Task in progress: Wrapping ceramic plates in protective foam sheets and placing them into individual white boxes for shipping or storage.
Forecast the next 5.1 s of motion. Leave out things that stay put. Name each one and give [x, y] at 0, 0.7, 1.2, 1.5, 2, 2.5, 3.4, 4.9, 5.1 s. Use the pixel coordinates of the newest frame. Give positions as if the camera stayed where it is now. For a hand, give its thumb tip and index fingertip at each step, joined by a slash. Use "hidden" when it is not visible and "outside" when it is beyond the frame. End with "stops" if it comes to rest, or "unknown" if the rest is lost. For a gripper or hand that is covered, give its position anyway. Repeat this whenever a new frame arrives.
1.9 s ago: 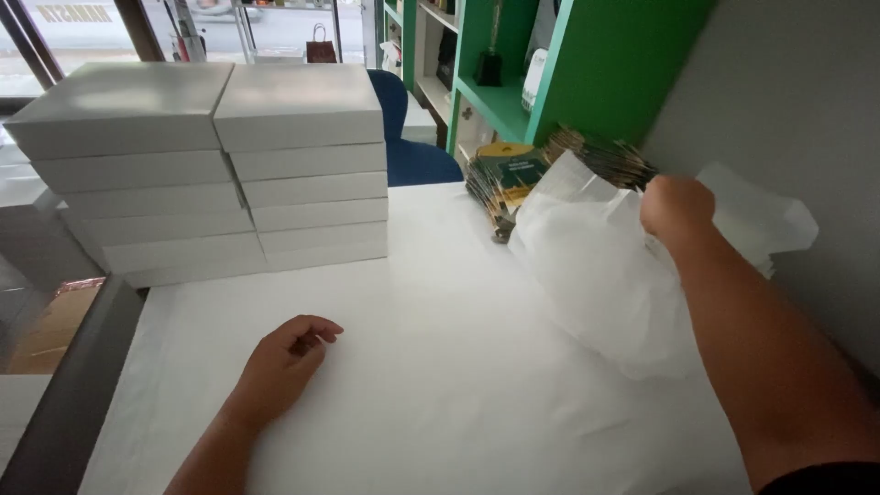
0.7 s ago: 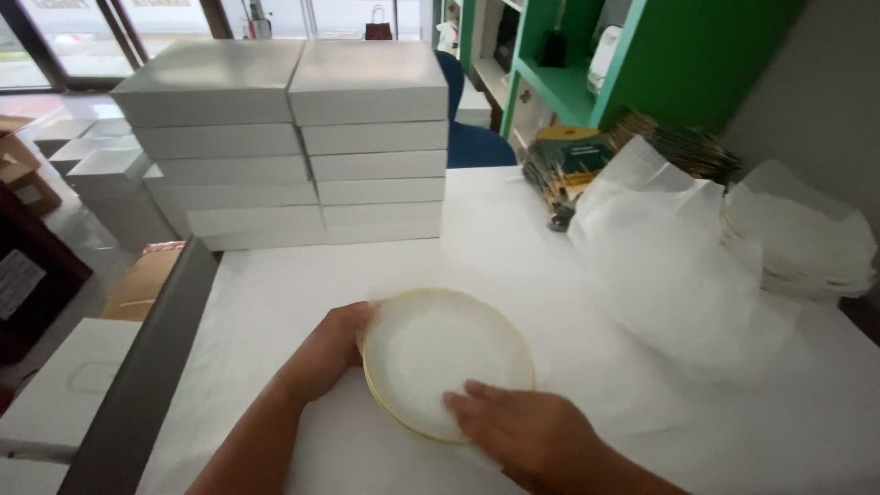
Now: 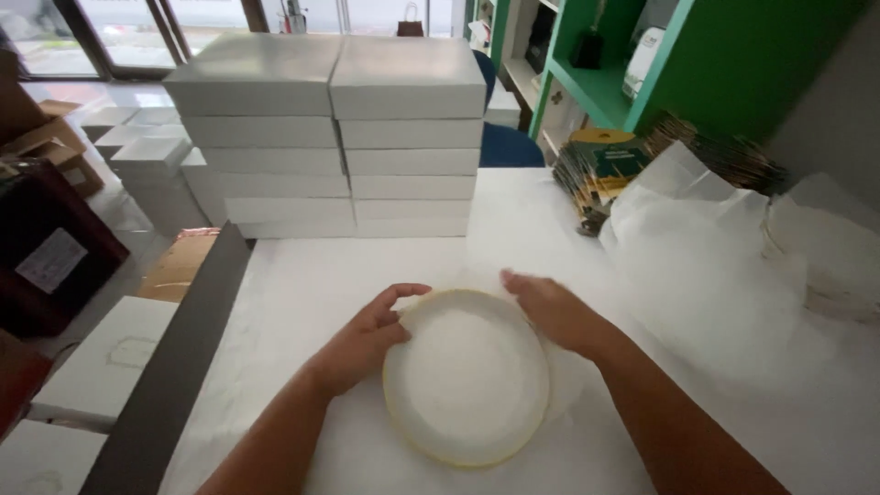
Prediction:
white plate with yellow rim: [466, 377] [467, 382] [465, 383] [467, 385] [451, 365] [445, 361] [446, 344] [531, 265] [523, 266]
thin white foam sheet: hidden hidden hidden hidden hidden hidden hidden [406, 252] [449, 269]
thin white foam sheet: [478, 385] [485, 384] [488, 385] [506, 378] [710, 258] [693, 282] stops
left hand: [405, 336]/[429, 291] [420, 319]/[420, 310] [415, 315]/[397, 342] [426, 312]/[375, 239] [405, 303]/[400, 301] [391, 310]/[387, 320] [397, 289]/[390, 279] [311, 253]/[322, 246] [388, 292]/[389, 303]
right hand: [508, 271]/[499, 287] [500, 304]/[505, 319] [524, 278]/[504, 314] [496, 324]/[487, 341] [714, 233]/[760, 224] [697, 212]/[751, 167] [493, 291]/[494, 270] [572, 271]/[599, 269] [518, 301]/[563, 220]

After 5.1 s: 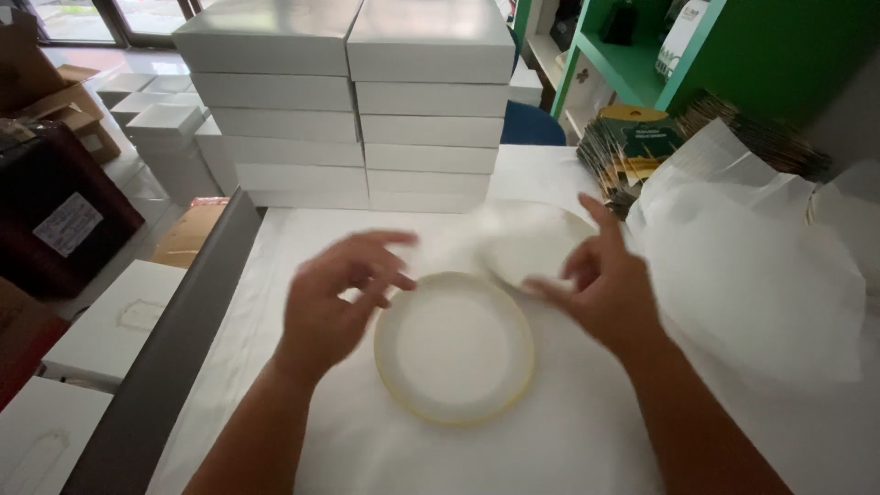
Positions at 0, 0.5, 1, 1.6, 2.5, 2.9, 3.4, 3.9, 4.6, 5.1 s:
white plate with yellow rim: [536, 247] [536, 247] [536, 247] [536, 247] [548, 228] [540, 204] [449, 323] [454, 335] [457, 340] [456, 342]
thin white foam sheet: [461, 247] [456, 315] [461, 346] [450, 348] [455, 339] [455, 350] stops
left hand: [394, 269]/[395, 281] [377, 350]/[381, 348] [395, 420]/[389, 411] [450, 415]/[417, 280] [380, 284]/[375, 267] [384, 290]/[376, 258] [383, 293]/[380, 261] [376, 292]/[380, 261] [390, 293]/[386, 316] [390, 283]/[387, 315]
right hand: [532, 285]/[585, 201] [537, 314]/[516, 312] [552, 406]/[529, 381] [455, 376]/[475, 276] [605, 249]/[620, 232] [606, 239]/[619, 207] [520, 294]/[510, 268] [519, 303]/[509, 279] [514, 293]/[507, 316] [511, 289]/[504, 314]

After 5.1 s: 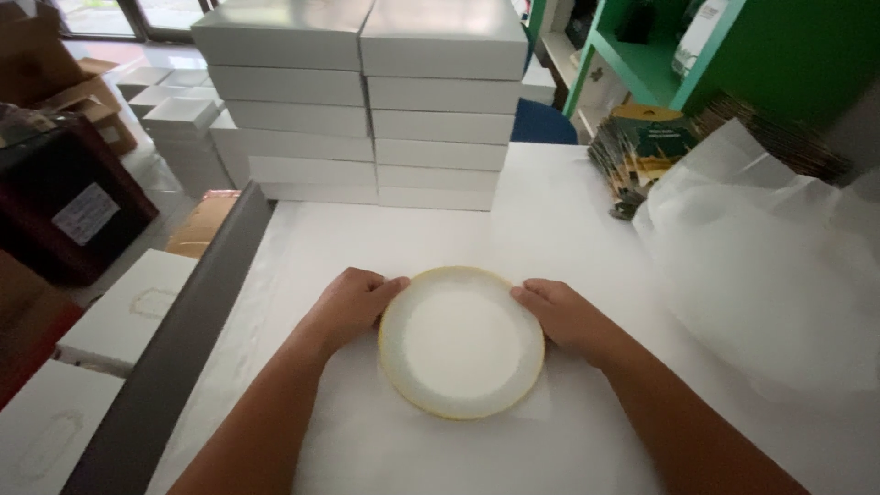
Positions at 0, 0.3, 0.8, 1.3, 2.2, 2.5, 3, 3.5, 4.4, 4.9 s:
white plate with yellow rim: [462, 346] [459, 346] [477, 338] [490, 332] [480, 338] hidden hidden hidden hidden hidden
flat white box with gold emblem: [50, 437] [50, 437] [50, 437] [44, 450] outside outside [551, 156] [491, 243] [467, 250] [476, 247]
left hand: [399, 281]/[394, 312] [398, 283]/[386, 325] [190, 294]/[189, 304] outside/[60, 458] outside outside [471, 239]/[397, 159] [473, 274]/[421, 226] [477, 300]/[434, 234] [469, 285]/[450, 253]
right hand: [519, 291]/[511, 315] [515, 289]/[512, 316] [519, 279]/[525, 286] [524, 281]/[525, 297] [533, 270]/[531, 299] [545, 258]/[545, 258] [600, 247]/[635, 203] [527, 272]/[560, 213] [503, 295]/[484, 264] [505, 287]/[492, 259]

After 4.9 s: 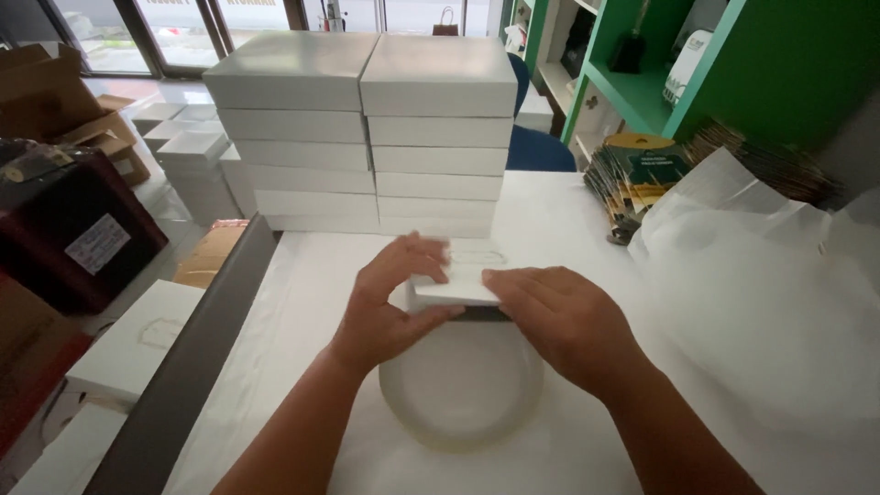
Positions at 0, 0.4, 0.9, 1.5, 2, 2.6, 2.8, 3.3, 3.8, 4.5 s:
white plate with yellow rim: [461, 375] [461, 375] [461, 375] [461, 375] [461, 375] [461, 375] [461, 375] [459, 372] [525, 404] [662, 393]
white plate with yellow rim: hidden hidden hidden hidden hidden hidden hidden hidden [528, 407] [654, 395]
flat white box with gold emblem: [470, 275] [483, 280] [487, 277] [472, 250] [483, 253] [520, 256] [500, 235] [461, 207] [500, 235] [538, 290]
left hand: [464, 312]/[444, 281] [437, 297]/[426, 277] [421, 262]/[426, 274] [400, 232]/[414, 252] [428, 275]/[399, 247] [424, 303]/[455, 282] [402, 279]/[424, 240] [392, 263]/[401, 218] [423, 294]/[441, 248] [503, 383]/[535, 351]
right hand: [500, 314]/[486, 287] [545, 281]/[545, 271] [538, 273]/[542, 247] [575, 242]/[567, 241] [563, 256]/[551, 251] [595, 245]/[579, 247] [609, 237]/[599, 219] [511, 357]/[522, 346] [590, 338]/[572, 368] [753, 430]/[724, 423]

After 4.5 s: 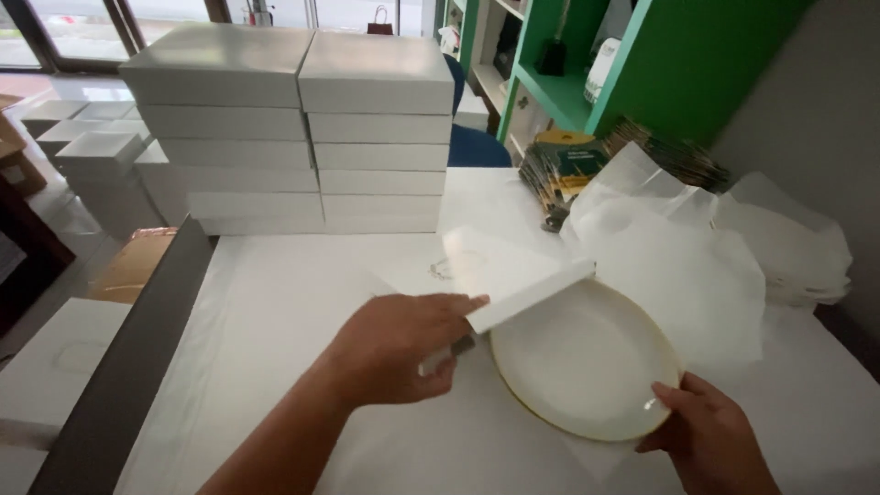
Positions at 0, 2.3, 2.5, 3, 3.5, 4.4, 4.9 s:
white plate with yellow rim: [584, 357] hidden hidden [429, 214] [421, 240] hidden hidden
flat white box with gold emblem: [474, 275] [489, 285] [475, 258] [434, 264] [425, 286] stops
left hand: [447, 364]/[474, 332] [436, 320]/[450, 315] [398, 300]/[395, 280] [393, 267]/[366, 248] [386, 299]/[333, 232] [339, 258]/[355, 251] [381, 283]/[364, 260]
right hand: [659, 383]/[638, 380] [592, 353]/[573, 370] [666, 337]/[620, 335] [465, 281]/[500, 247] [455, 300]/[509, 249] [522, 258]/[510, 241] [496, 273]/[500, 252]

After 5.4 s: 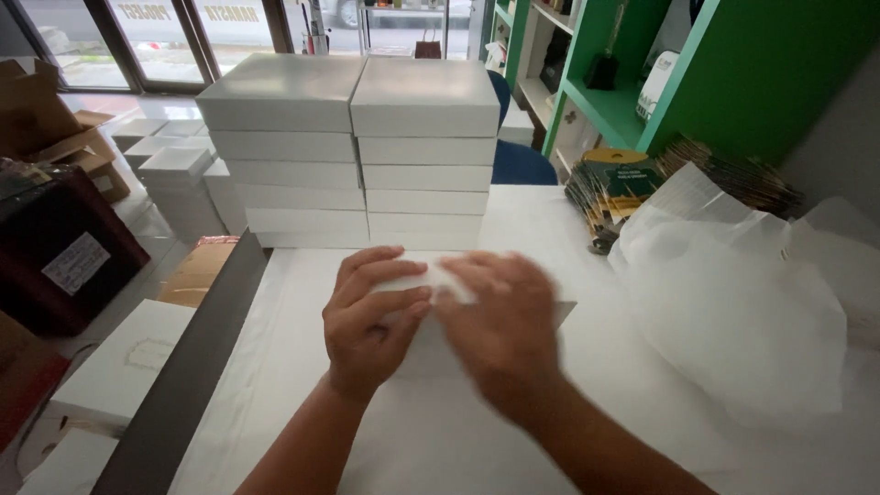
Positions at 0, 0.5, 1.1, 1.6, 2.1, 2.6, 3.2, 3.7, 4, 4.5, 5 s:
flat white box with gold emblem: [461, 311] [460, 325] [466, 429] [440, 404] [292, 282] [287, 288] stops
left hand: [420, 295]/[421, 298] [446, 325]/[418, 305] outside [334, 485]/[324, 470] [308, 443]/[266, 468] [301, 450]/[267, 473] [296, 450]/[261, 473] [329, 415]/[291, 432] [467, 350]/[438, 351] [474, 353]/[462, 362] [463, 346]/[455, 365]
right hand: [446, 301]/[441, 296] [544, 358]/[549, 304] [565, 441]/[525, 440] [513, 443]/[500, 412] [336, 297]/[338, 293] [320, 298]/[359, 266] [315, 292]/[330, 291] [433, 318]/[428, 296] [733, 267]/[726, 275] [768, 261]/[790, 276] [768, 254]/[777, 271]

